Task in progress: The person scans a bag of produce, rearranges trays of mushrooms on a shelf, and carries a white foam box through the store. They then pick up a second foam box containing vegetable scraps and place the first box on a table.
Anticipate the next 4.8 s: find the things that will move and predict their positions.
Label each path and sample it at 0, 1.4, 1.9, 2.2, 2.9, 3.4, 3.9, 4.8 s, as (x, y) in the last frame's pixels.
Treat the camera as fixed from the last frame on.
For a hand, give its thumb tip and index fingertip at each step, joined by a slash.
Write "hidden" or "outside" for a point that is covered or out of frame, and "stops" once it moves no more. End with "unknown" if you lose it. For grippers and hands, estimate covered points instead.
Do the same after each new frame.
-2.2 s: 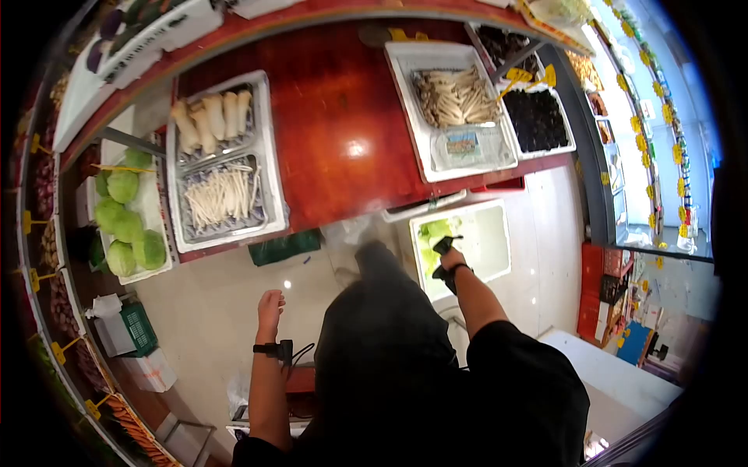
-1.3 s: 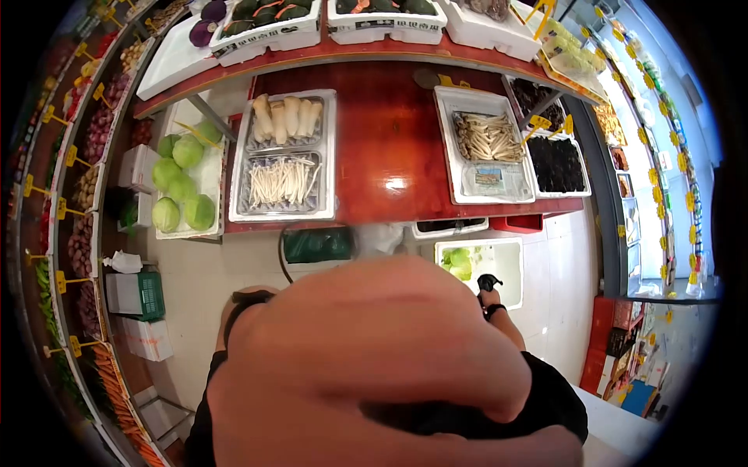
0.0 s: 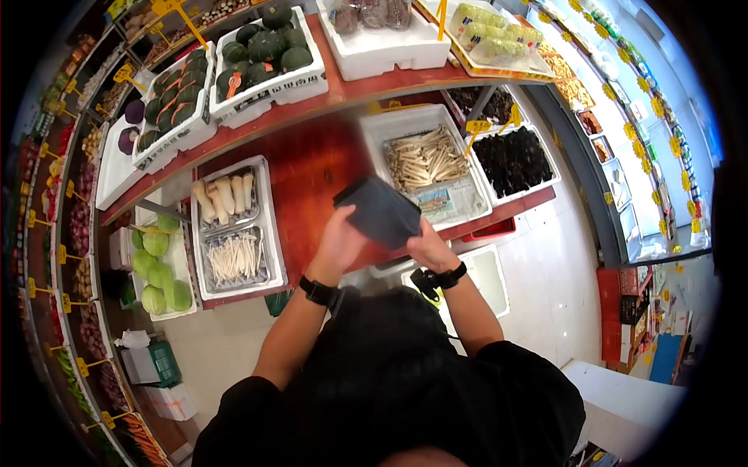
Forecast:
dark grey cloth: (379, 210) (395, 45) (390, 46) (387, 51) (397, 47) (397, 47) (397, 47) hidden
left hand: (352, 205)/(367, 193) (264, 291)/(271, 288) (267, 285)/(274, 282) (268, 298)/(275, 297) (253, 337)/(259, 338) (259, 342)/(262, 345) (304, 282)/(305, 280) (384, 437)/(388, 435)
right hand: (404, 238)/(393, 203) (402, 51)/(398, 56) (402, 38)/(393, 22) (398, 51)/(391, 38) (406, 272)/(404, 264) (408, 339)/(410, 331) (482, 424)/(487, 417) outside

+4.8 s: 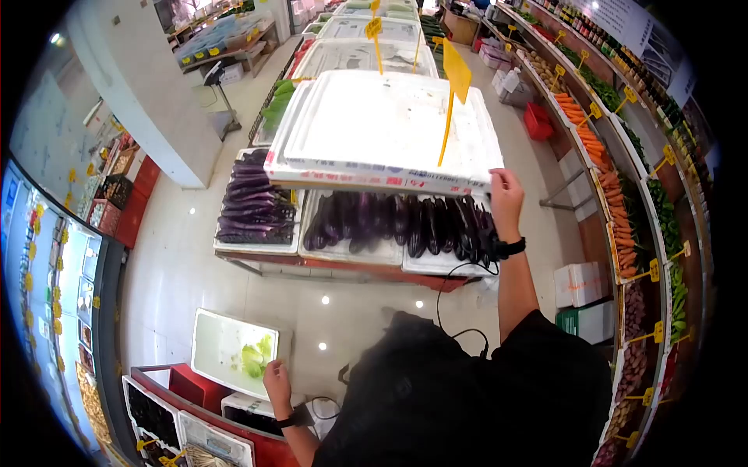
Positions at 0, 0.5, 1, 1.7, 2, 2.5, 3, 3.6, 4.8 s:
white foam tray with two yellow price tags: (386, 128) (394, 120) (377, 126) (188, 385) (215, 458) outside outside outside outside
left hand: (281, 367)/(280, 363) (329, 294)/(325, 291) (314, 315)/(311, 314) (295, 448)/(292, 445) outside outside outside outside outside/(416, 466)
right hand: (496, 176)/(494, 174) (497, 147)/(484, 150) (484, 155)/(472, 151) (264, 339)/(253, 324) (255, 419)/(241, 409) outside/(272, 460) outside/(303, 466) outside/(320, 460) outside

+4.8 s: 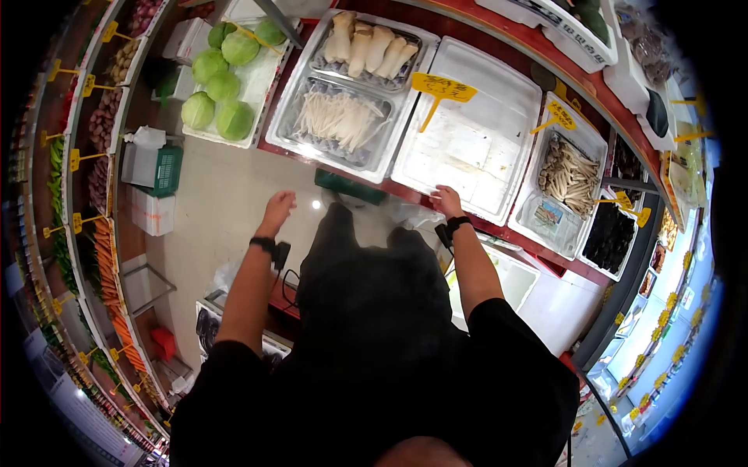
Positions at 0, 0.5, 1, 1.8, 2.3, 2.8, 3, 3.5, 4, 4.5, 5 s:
metal tray of thin white mushrooms: (337, 120) (337, 120) (338, 121) (333, 119) (405, 174) (475, 168) (474, 161) stops
left hand: (291, 195)/(294, 195) (284, 114)/(285, 110) (291, 109)/(293, 108) (280, 104)/(282, 111) (353, 144)/(357, 154) (433, 140)/(434, 146) (435, 135)/(434, 141) (427, 145)/(427, 148) (349, 117)/(353, 119) (308, 42)/(312, 41) (322, 30)/(328, 33)
right hand: (439, 190)/(435, 186) (387, 153)/(393, 146) (381, 140)/(385, 143) (387, 136)/(388, 133) (466, 198)/(458, 201) (525, 190)/(517, 193) (523, 179)/(514, 182) (517, 180)/(508, 186) (458, 165)/(453, 167) (407, 67)/(413, 70) (416, 69)/(410, 71)

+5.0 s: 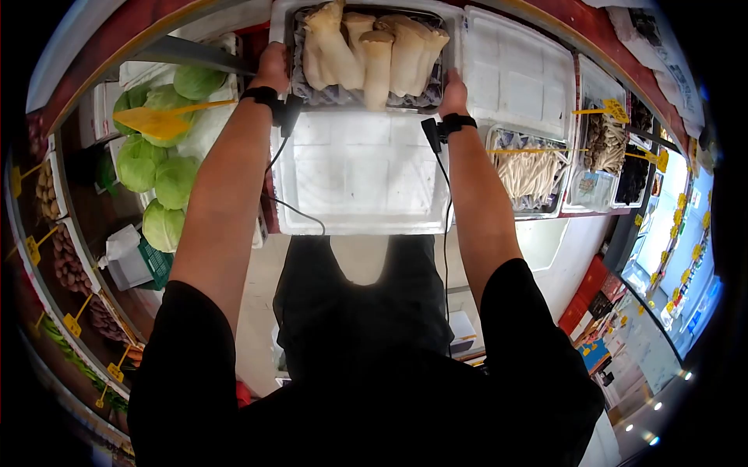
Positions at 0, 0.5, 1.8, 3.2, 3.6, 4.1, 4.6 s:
metal tray of king oyster mushrooms: (368, 58) (365, 92) (522, 274) (559, 108) (549, 89) (541, 87) (543, 86)
left hand: (283, 41)/(296, 43) (256, 94)/(272, 87) (466, 285)/(470, 265) (529, 100)/(518, 77) (519, 69)/(516, 50) (516, 73)/(498, 57) (519, 229)/(516, 223)
right hand: (451, 67)/(439, 70) (460, 99)/(443, 93) (576, 274)/(560, 266) (598, 132)/(587, 116) (585, 111)/(577, 101) (583, 113)/(575, 110) (583, 221)/(578, 232)

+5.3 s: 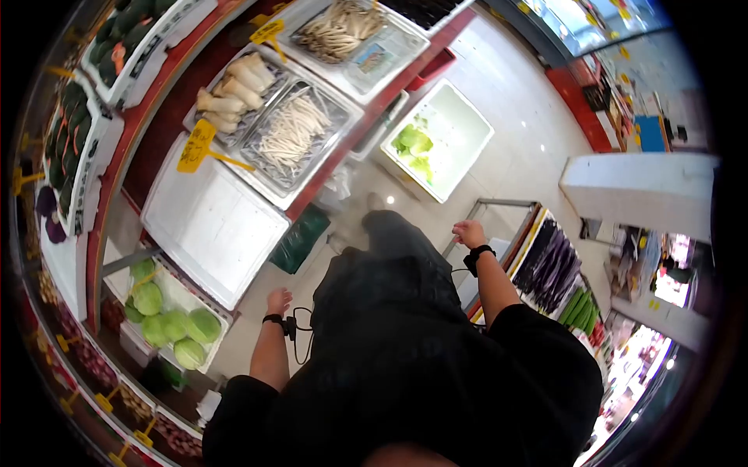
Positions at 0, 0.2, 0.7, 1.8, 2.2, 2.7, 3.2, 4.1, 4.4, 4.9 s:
dark grey cloth: hidden hidden hidden outside outside outside (416, 59) (456, 161) (480, 149) (550, 100)
white foam box with vegetable scraps: (437, 140) (437, 140) (437, 140) (437, 140) (437, 140) (437, 140) (437, 140) (449, 137) (464, 133) (553, 129)
left hand: (284, 287)/(286, 288) (293, 270)/(295, 272) (369, 212)/(369, 214) (350, 111)/(354, 112) outside outside (396, 55)/(399, 54) (449, 165)/(451, 166) (473, 152)/(475, 154) (542, 101)/(541, 89)
right hand: (455, 230)/(454, 231) (474, 250)/(472, 259) (493, 274)/(487, 276) (505, 194)/(501, 190) (540, 203)/(536, 201) (546, 239)/(544, 239) (495, 216)/(491, 217) (450, 175)/(451, 177) (465, 175)/(465, 179) (537, 168)/(534, 175)

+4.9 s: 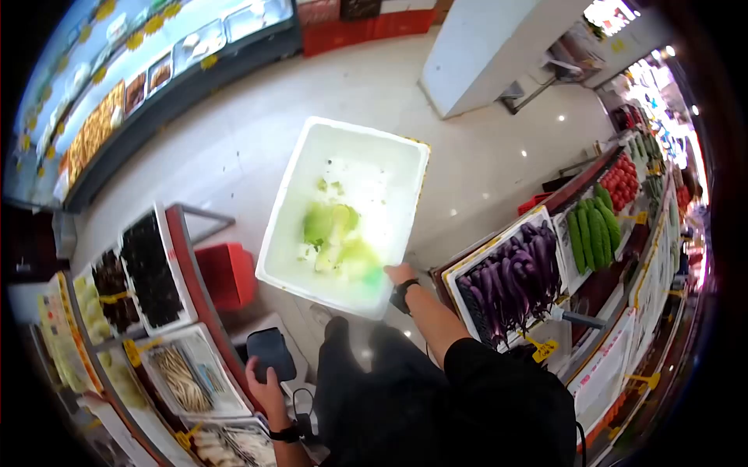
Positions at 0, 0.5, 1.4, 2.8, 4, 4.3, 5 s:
dark grey cloth: (271, 354) (205, 221) (443, 35) (619, 92) (592, 46) (576, 34) outside
white foam box with vegetable scraps: (345, 216) (434, 141) (555, 125) (646, 90) (622, 46) (595, 18) outside
left hand: (270, 370)/(254, 357) (192, 229)/(185, 213) (432, 27)/(438, 25) (614, 88)/(617, 89) (592, 43)/(587, 40) (574, 31)/(570, 29) outside
right hand: (386, 267)/(395, 269) (450, 227)/(452, 230) (550, 191)/(546, 199) (652, 133)/(650, 135) (631, 73)/(629, 74) (608, 43)/(607, 44) outside

